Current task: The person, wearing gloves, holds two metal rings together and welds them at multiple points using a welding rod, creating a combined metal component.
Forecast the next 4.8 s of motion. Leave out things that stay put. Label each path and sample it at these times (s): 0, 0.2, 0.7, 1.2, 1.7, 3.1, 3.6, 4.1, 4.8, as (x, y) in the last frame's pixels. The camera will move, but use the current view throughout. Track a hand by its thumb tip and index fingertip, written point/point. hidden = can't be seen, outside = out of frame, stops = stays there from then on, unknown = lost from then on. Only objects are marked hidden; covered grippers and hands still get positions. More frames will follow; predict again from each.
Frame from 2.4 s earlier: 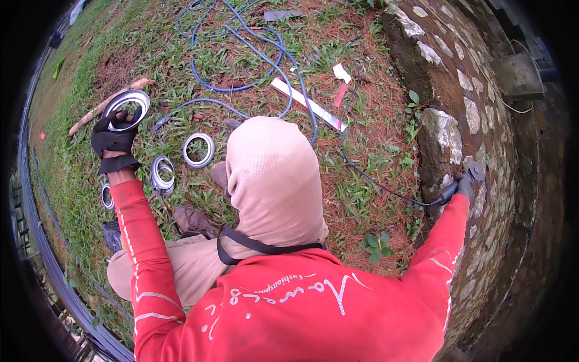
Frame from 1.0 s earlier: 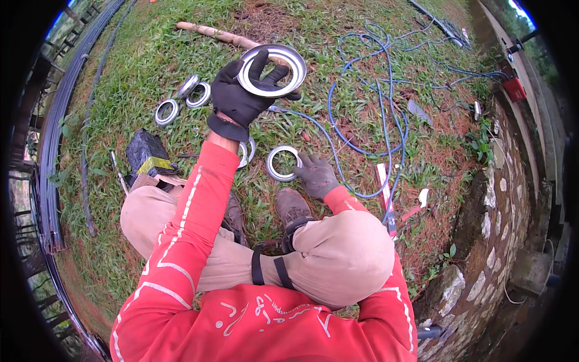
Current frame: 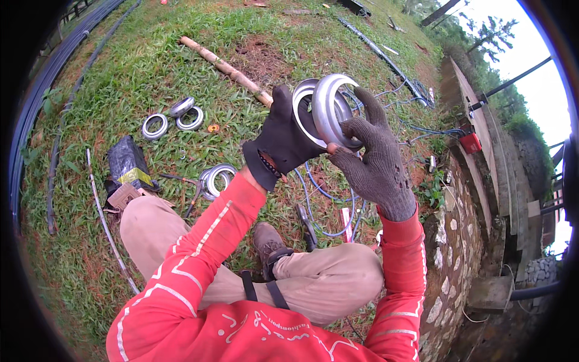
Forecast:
silver metal ring: (318, 113) (322, 114) (336, 136) (342, 148) (338, 150) (326, 120) (326, 118) (323, 121) (317, 126)
silver metal ring: (340, 114) (333, 119) (351, 141) (357, 156) (352, 158) (335, 115) (333, 112) (329, 114) (325, 118)
left hand: (271, 86)/(323, 94) (287, 96)/(335, 90) (341, 185)/(355, 79) (340, 209)/(365, 99) (334, 214)/(365, 104) (311, 94)/(340, 97) (296, 85)/(337, 97) (292, 92)/(333, 98) (278, 103)/(329, 96)
right hand: (331, 150)/(344, 133) (319, 160)/(335, 144) (314, 191)/(382, 112) (319, 192)/(370, 111) (318, 199)/(367, 110) (354, 155)/(378, 108) (328, 147)/(354, 111) (331, 146)/(349, 114) (338, 152)/(364, 113)

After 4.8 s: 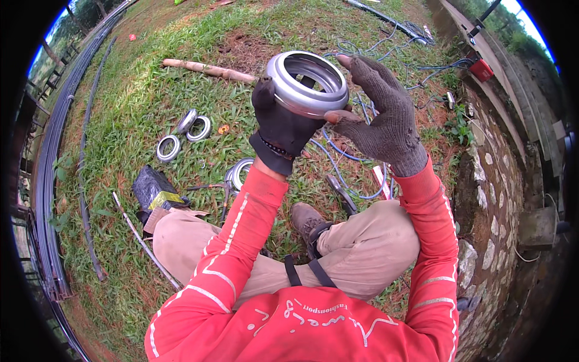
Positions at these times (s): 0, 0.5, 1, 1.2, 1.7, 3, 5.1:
silver metal ring: (306, 91) (301, 107) (297, 116) (297, 117) (294, 121) (295, 101) (305, 103)
silver metal ring: (308, 80) (322, 109) (323, 121) (329, 123) (334, 127) (339, 98) (340, 96)
left hand: (256, 83)/(308, 58) (296, 79)/(300, 37) (295, 75)/(301, 37) (286, 83)/(310, 38) (297, 132)/(308, 49) (306, 157)/(310, 45) (323, 151)/(314, 47)
right hand: (333, 109)/(344, 60) (362, 85)/(351, 71) (359, 117)/(329, 74) (359, 126)/(331, 76) (353, 118)/(333, 75) (350, 81)/(350, 85) (350, 81)/(347, 82)

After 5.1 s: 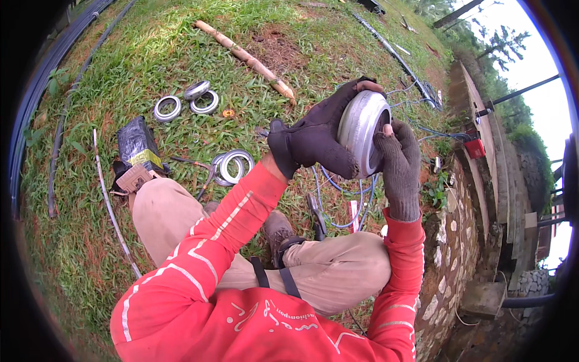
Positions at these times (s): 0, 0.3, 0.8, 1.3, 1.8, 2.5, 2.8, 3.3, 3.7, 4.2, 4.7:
silver metal ring: (356, 132) (352, 126) (350, 114) (353, 121) (354, 122) (352, 122) (351, 123) (354, 125) (346, 148) (363, 170) (371, 168)
silver metal ring: (371, 135) (366, 129) (357, 107) (360, 113) (361, 116) (357, 115) (357, 117) (360, 119) (350, 142) (364, 167) (372, 166)
left hand: (359, 178)/(380, 90) (349, 160)/(372, 82) (319, 88)/(361, 85) (322, 79)/(373, 98) (323, 85)/(368, 99) (314, 85)/(367, 98) (318, 89)/(364, 101) (323, 87)/(368, 103) (331, 152)/(341, 124) (347, 143)/(358, 150) (366, 158)/(371, 151)
right hand: (387, 127)/(380, 125) (394, 128)/(380, 122) (358, 153)/(373, 115) (367, 145)/(376, 123) (359, 154)/(373, 120) (356, 147)/(374, 114) (359, 147)/(375, 115) (364, 148)/(378, 117) (362, 170)/(366, 143) (377, 197)/(373, 179) (378, 195)/(380, 176)

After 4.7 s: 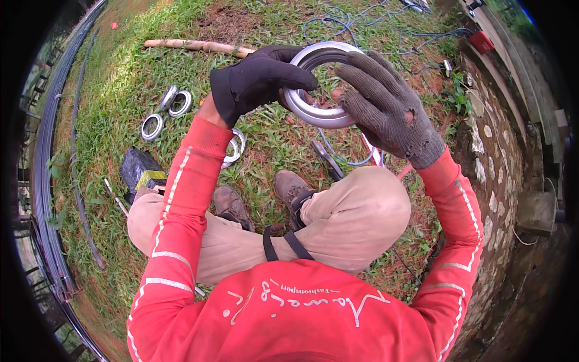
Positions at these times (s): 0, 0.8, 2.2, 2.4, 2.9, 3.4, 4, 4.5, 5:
silver metal ring: (326, 87) (348, 85) (331, 82) (332, 81) (331, 84) (330, 84) (323, 87) stops
silver metal ring: (327, 84) (350, 88) (343, 78) (342, 77) (342, 78) (341, 79) (336, 84) stops
left hand: (310, 78)/(323, 69) (346, 96)/(345, 54) (297, 70)/(335, 62) (295, 70)/(331, 62) (296, 73)/(335, 68) (296, 76)/(331, 69) (297, 96)/(336, 53) (295, 101)/(337, 38) (294, 100)/(334, 40)
right hand: (355, 116)/(335, 92) (334, 118)/(386, 49) (322, 137)/(369, 38) (321, 136)/(368, 36) (325, 136)/(373, 40) (324, 135)/(366, 44) (318, 147)/(361, 45) unknown

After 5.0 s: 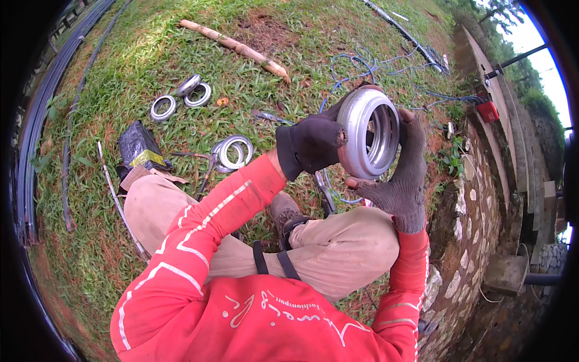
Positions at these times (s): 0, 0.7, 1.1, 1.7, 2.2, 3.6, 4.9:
silver metal ring: (374, 134) (370, 122) (372, 124) (373, 125) (370, 126) (365, 117) (361, 138)
left hand: (342, 139)/(379, 94) (340, 101)/(379, 98) (342, 103)/(379, 103) (345, 107)/(377, 107) (343, 107)/(377, 105) (334, 91)/(372, 100) (343, 134)/(363, 104)
right hand: (346, 182)/(404, 108) (368, 157)/(418, 107) (357, 153)/(400, 105) (355, 154)/(392, 105) (353, 156)/(387, 105) (359, 150)/(381, 120) (374, 169)/(384, 142)

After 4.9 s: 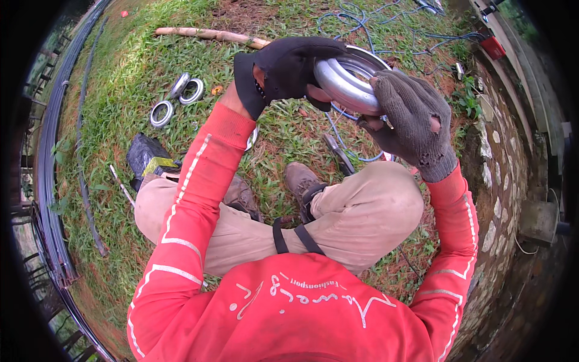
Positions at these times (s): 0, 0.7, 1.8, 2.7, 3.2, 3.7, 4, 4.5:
silver metal ring: (355, 77) (357, 82) (324, 63) (343, 79) (341, 78) (339, 81) (339, 79) (334, 76)
silver metal ring: (350, 85) (358, 80) (330, 69) (350, 86) (346, 84) (344, 86) (343, 84) (337, 81)
left hand: (330, 86)/(344, 49) (315, 66)/(337, 64) (304, 91)/(312, 57) (312, 121)/(334, 84) (317, 116)/(331, 92) (318, 119)/(331, 94) (322, 117)/(335, 80) (324, 95)/(320, 72)
right hand: (374, 116)/(375, 83) (390, 119)/(375, 97) (316, 106)/(352, 56) (320, 108)/(377, 63) (317, 114)/(368, 64) (315, 114)/(365, 62) (317, 118)/(360, 67) (318, 104)/(351, 62)

